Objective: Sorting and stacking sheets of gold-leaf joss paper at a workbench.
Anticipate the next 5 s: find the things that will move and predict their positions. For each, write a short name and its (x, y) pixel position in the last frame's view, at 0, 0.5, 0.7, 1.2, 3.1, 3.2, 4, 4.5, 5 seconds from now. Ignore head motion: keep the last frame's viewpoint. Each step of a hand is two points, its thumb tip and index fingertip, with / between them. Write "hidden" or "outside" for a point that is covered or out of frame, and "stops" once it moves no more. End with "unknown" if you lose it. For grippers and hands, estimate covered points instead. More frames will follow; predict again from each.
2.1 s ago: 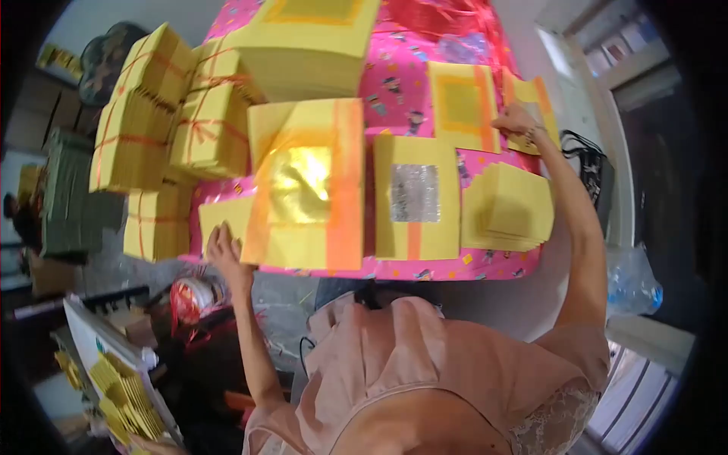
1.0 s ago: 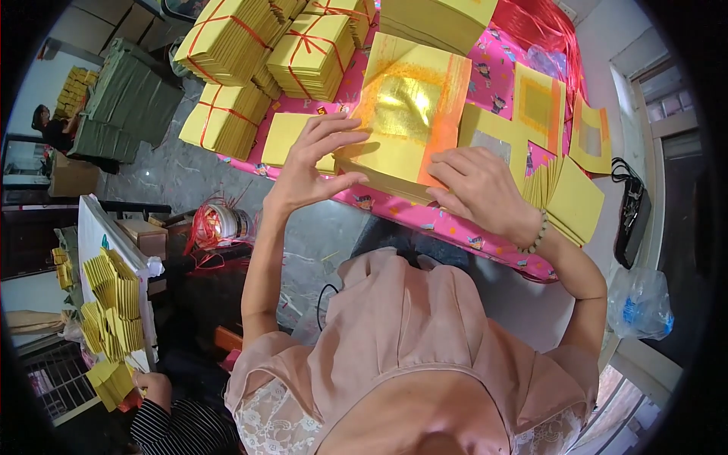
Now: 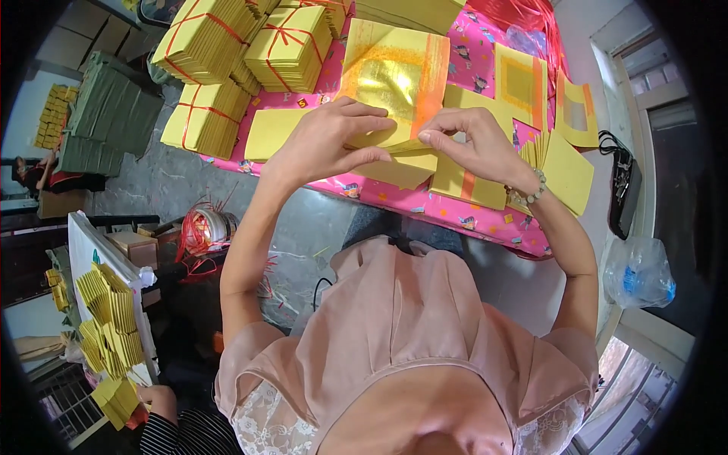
batch of yellow gold-leaf joss paper sheets: (390, 86) (392, 83) (392, 84) (392, 83) (381, 44) (377, 35) (442, 91) (463, 109) (463, 118)
left hand: (387, 161)/(390, 126) (385, 143)/(387, 128) (384, 140)/(387, 128) (384, 142)/(388, 127) (363, 68)/(371, 67) (360, 62)/(370, 63) (425, 132)/(426, 118) (430, 113)/(417, 71) (455, 119)/(449, 79)
right hand: (427, 137)/(432, 139) (423, 129)/(433, 140) (424, 128)/(436, 142) (424, 126)/(437, 144) (451, 91)/(467, 71) (453, 91)/(472, 72) (460, 115)/(455, 86) (471, 130)/(466, 97) (489, 121)/(470, 105)

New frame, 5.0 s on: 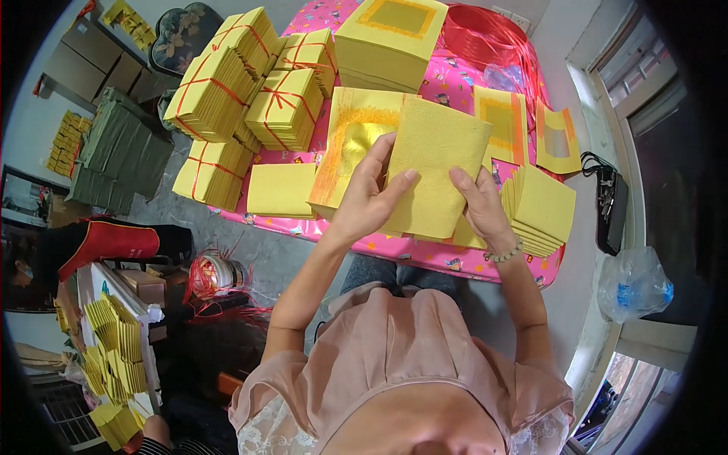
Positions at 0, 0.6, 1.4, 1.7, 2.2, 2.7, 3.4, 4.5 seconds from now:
batch of yellow gold-leaf joss paper sheets: (437, 167) (438, 181) (443, 168) (440, 167) (445, 174) (444, 182) (439, 189) (414, 201)
left hand: (419, 173)/(414, 135) (397, 139)/(408, 117) (409, 146)/(420, 145) (422, 151)/(427, 139) (419, 171)/(414, 149) (426, 179)/(418, 147) (419, 183)/(417, 152) (392, 186)/(396, 162)
right hand: (455, 169)/(440, 155) (455, 184)/(444, 166) (461, 164)/(448, 153) (459, 155)/(446, 148) (457, 175)/(453, 159) (454, 185)/(455, 161) (459, 185)/(456, 162) (448, 178)/(432, 171)

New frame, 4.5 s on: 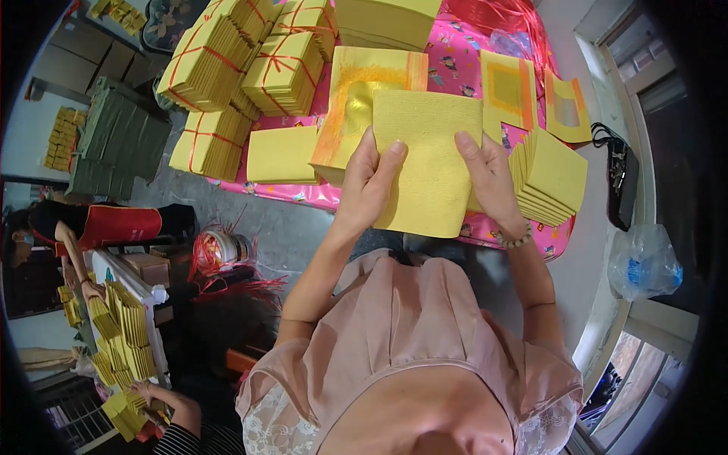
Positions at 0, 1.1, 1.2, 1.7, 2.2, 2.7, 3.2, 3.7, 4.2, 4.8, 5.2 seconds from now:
batch of yellow gold-leaf joss paper sheets: (424, 160) (337, 156) (332, 160) (308, 207) (273, 214) (262, 160) (289, 152) (293, 154) (296, 154) (286, 154) (272, 148)
left hand: (402, 143)/(405, 120) (311, 159)/(309, 139) (305, 163)/(303, 145) (307, 207)/(299, 187) (269, 215)/(270, 199) (259, 133)/(263, 127) (299, 127)/(301, 124) (302, 128)/(308, 125) (305, 130)/(309, 127) (303, 126)/(304, 113) (354, 180)/(360, 143)
right hand: (460, 136)/(443, 129) (393, 199)/(400, 201) (397, 204)/(401, 196) (366, 181)/(366, 172) (322, 205)/(325, 198) (386, 149)/(379, 138) (403, 147)/(398, 142) (403, 148)/(398, 143) (401, 148)/(396, 143) (408, 175)/(404, 156) (399, 155)/(400, 155)

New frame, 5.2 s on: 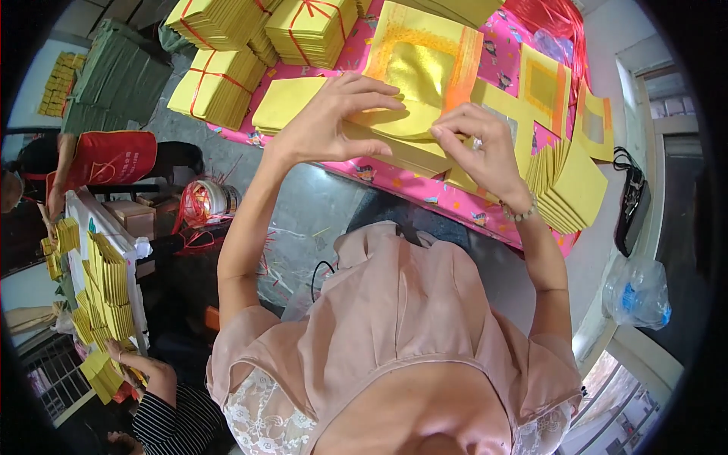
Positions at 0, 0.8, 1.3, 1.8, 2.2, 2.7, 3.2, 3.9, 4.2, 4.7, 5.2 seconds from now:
batch of yellow gold-leaf joss paper sheets: (419, 74) (423, 70) (423, 70) (423, 73) (423, 72) (426, 70) (429, 65) (367, 41) (405, 72) (446, 80) (460, 122)
left hand: (387, 149)/(400, 109) (409, 120)/(411, 106) (405, 118)/(409, 103) (408, 129)/(410, 114) (405, 128)/(411, 107) (424, 145)/(423, 104) (405, 119)/(429, 104) (330, 82)/(333, 68) (349, 103)/(354, 94) (365, 108)/(370, 90) (399, 133)/(433, 105)
right hand: (440, 131)/(440, 131) (470, 127)/(465, 125) (464, 129)/(464, 135) (459, 135)/(459, 142) (459, 134)/(459, 141) (461, 133)/(463, 137) (467, 136)/(474, 103) (497, 73)/(528, 33) (479, 79)/(512, 23) (450, 125)/(519, 35) (480, 182)/(509, 64)

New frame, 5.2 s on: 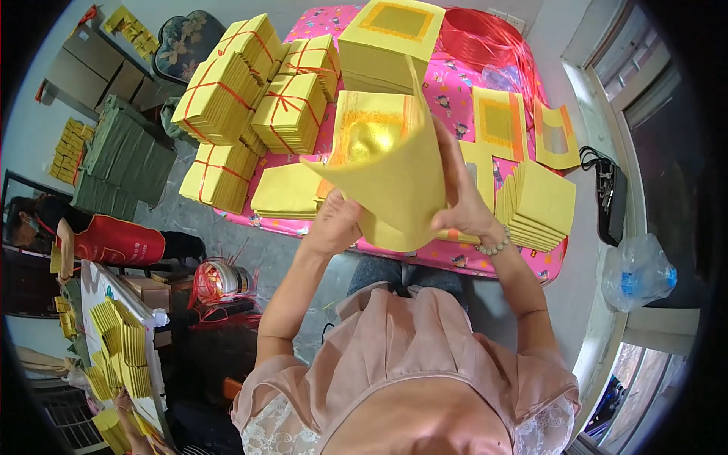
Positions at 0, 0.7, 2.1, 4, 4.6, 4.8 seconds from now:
batch of yellow gold-leaf joss paper sheets: (400, 182) (433, 179) (441, 205) (436, 170) stops
left hand: (351, 202)/(375, 174) (346, 157)/(371, 151) (383, 174)/(399, 164) (407, 163)/(387, 130) (406, 169)/(403, 142) (409, 171)/(405, 145)
right hand: (421, 225)/(434, 120) (516, 213)/(483, 170) (514, 188)/(478, 176) (447, 188)/(444, 153) stops

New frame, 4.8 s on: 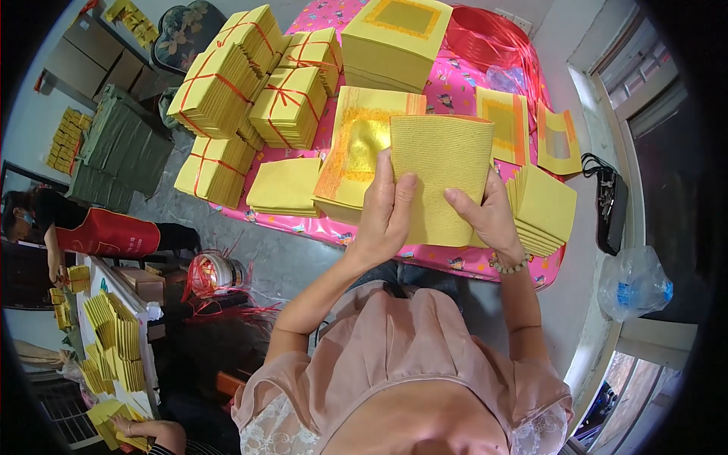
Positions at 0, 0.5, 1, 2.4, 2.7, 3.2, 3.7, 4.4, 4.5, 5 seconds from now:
batch of yellow gold-leaf joss paper sheets: (440, 179) (437, 168) (436, 165) (400, 209) (395, 211) (374, 215) (336, 223) (314, 267) (312, 271) (274, 246)
left hand: (412, 173)/(409, 146) (409, 150)/(410, 134) (419, 144)/(417, 126) (372, 193)/(375, 170) (365, 196)/(368, 173) (342, 206)/(339, 174) (303, 224)/(301, 200) (289, 270)/(285, 252) (288, 274)/(283, 258) (252, 234)/(253, 232)
right hand: (447, 191)/(449, 152) (446, 172)/(446, 146) (443, 165)/(442, 142) (438, 193)/(431, 198) (427, 206)/(418, 209) (403, 234)/(420, 245) (381, 260)/(390, 257) (349, 266)/(348, 256) (342, 262)/(345, 254) (323, 273)/(320, 259)

